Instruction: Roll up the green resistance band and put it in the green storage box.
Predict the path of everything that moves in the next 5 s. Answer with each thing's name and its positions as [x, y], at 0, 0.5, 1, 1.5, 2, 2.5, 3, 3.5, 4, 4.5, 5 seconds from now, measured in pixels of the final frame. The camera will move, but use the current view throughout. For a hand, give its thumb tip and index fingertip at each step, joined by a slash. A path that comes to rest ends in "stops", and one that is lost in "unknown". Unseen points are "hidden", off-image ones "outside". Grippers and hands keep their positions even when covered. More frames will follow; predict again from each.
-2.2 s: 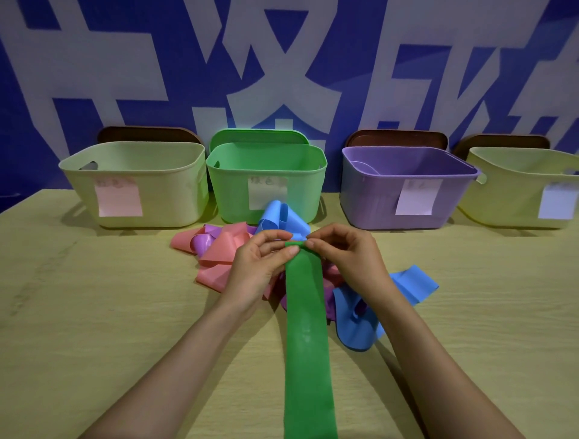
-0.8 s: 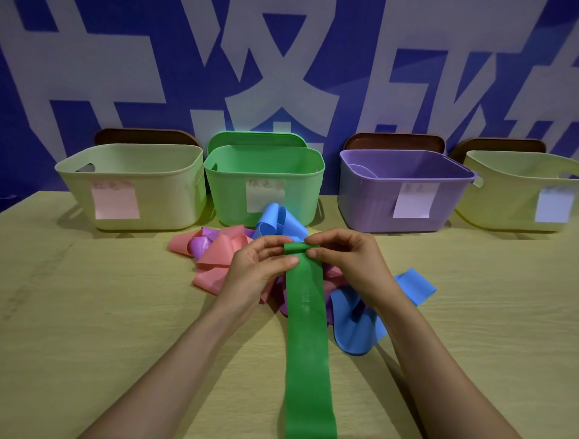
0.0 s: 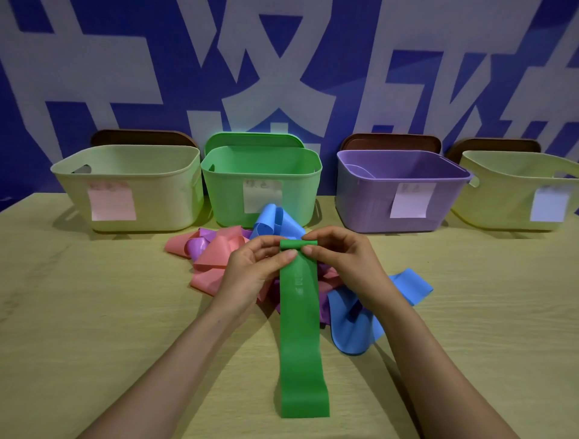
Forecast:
green resistance band: [300, 326] [296, 318] [298, 313] [297, 303] [295, 298] [296, 296] [299, 285] [297, 283] [300, 275] [297, 273] [300, 262]

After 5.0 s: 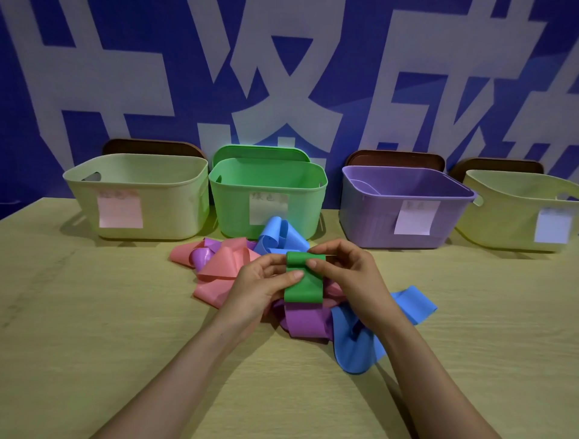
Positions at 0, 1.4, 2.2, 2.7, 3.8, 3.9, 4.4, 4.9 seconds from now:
green resistance band: [305, 276] [301, 264] [298, 163] [279, 131] [268, 205] [267, 207] [267, 208] [268, 197]
left hand: [300, 275]/[300, 259] [293, 267]/[291, 253] [297, 183]/[288, 160] [280, 146]/[272, 133] [255, 202]/[258, 202] [255, 202]/[257, 204] [257, 204]/[259, 206] [257, 186]/[258, 188]
right hand: [309, 262]/[312, 254] [306, 270]/[305, 254] [297, 170]/[303, 144] [278, 137]/[285, 133] [269, 212]/[274, 206] [268, 213]/[273, 207] [265, 213]/[273, 209] [271, 179]/[275, 178]

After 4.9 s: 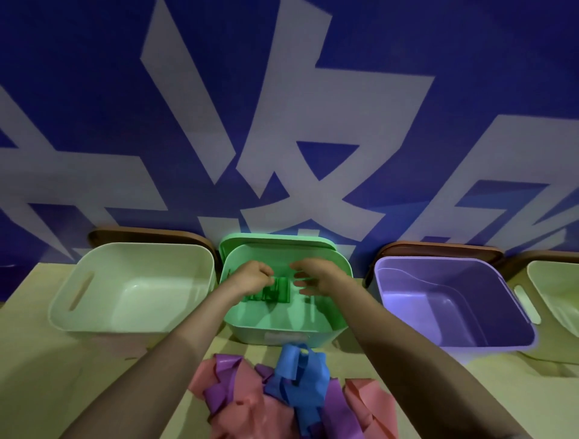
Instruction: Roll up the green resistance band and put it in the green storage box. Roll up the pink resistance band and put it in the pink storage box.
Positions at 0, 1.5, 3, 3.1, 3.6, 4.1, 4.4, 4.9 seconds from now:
pink resistance band: [249, 406] [274, 419] outside outside outside outside outside outside
left hand: [272, 280]/[272, 273] [270, 427]/[268, 410] outside outside outside outside outside outside
right hand: [289, 266]/[293, 268] [301, 416]/[299, 414] outside outside outside outside outside outside

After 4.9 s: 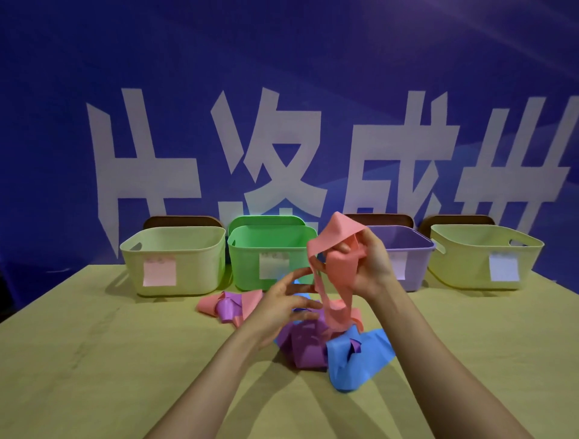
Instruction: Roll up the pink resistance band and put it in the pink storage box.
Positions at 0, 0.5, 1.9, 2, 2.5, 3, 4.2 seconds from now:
pink resistance band: [338, 262] [320, 268] [321, 278] [315, 268] [284, 404] [278, 381] [280, 369]
left hand: [309, 300]/[313, 273] [278, 274]/[279, 261] [302, 224]/[304, 220] [297, 215]/[300, 209] [280, 307]/[278, 300] [277, 303]/[273, 299] [276, 296]/[280, 299]
right hand: [345, 223]/[342, 234] [347, 244]/[341, 244] [320, 225]/[319, 227] [322, 221]/[320, 220] [292, 308]/[295, 307] [281, 304]/[282, 303] [285, 298]/[281, 298]

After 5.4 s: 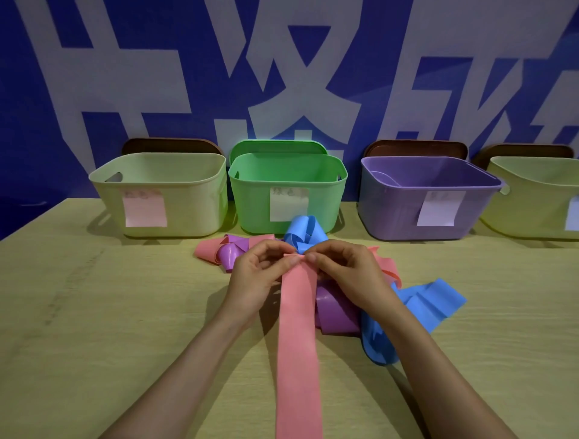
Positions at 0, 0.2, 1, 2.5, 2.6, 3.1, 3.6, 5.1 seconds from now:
pink resistance band: [298, 342] [302, 342] [303, 339] [299, 339] [298, 339] [298, 327] [297, 321] [297, 303]
left hand: [298, 258]/[293, 250] [302, 260]/[301, 253] [298, 260]/[293, 249] [302, 268]/[297, 253] stops

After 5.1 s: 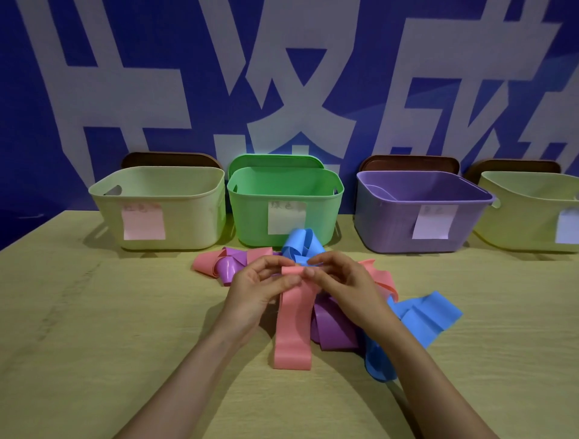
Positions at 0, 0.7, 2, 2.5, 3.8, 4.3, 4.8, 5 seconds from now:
pink resistance band: [295, 317] [298, 297] [301, 286] [301, 285] [300, 271] [316, 229] [298, 170] [288, 147]
left hand: [299, 280]/[292, 263] [295, 271]/[293, 257] [306, 289]/[295, 262] [297, 273]/[298, 265] [289, 270]/[288, 260] [305, 241]/[309, 231] [295, 174]/[296, 168] [288, 149]/[286, 148]
right hand: [304, 271]/[306, 264] [309, 272]/[310, 259] [310, 272]/[309, 259] [310, 281]/[303, 265] [303, 280]/[312, 256] [313, 237]/[314, 227] [298, 162]/[310, 159] [289, 140]/[295, 142]

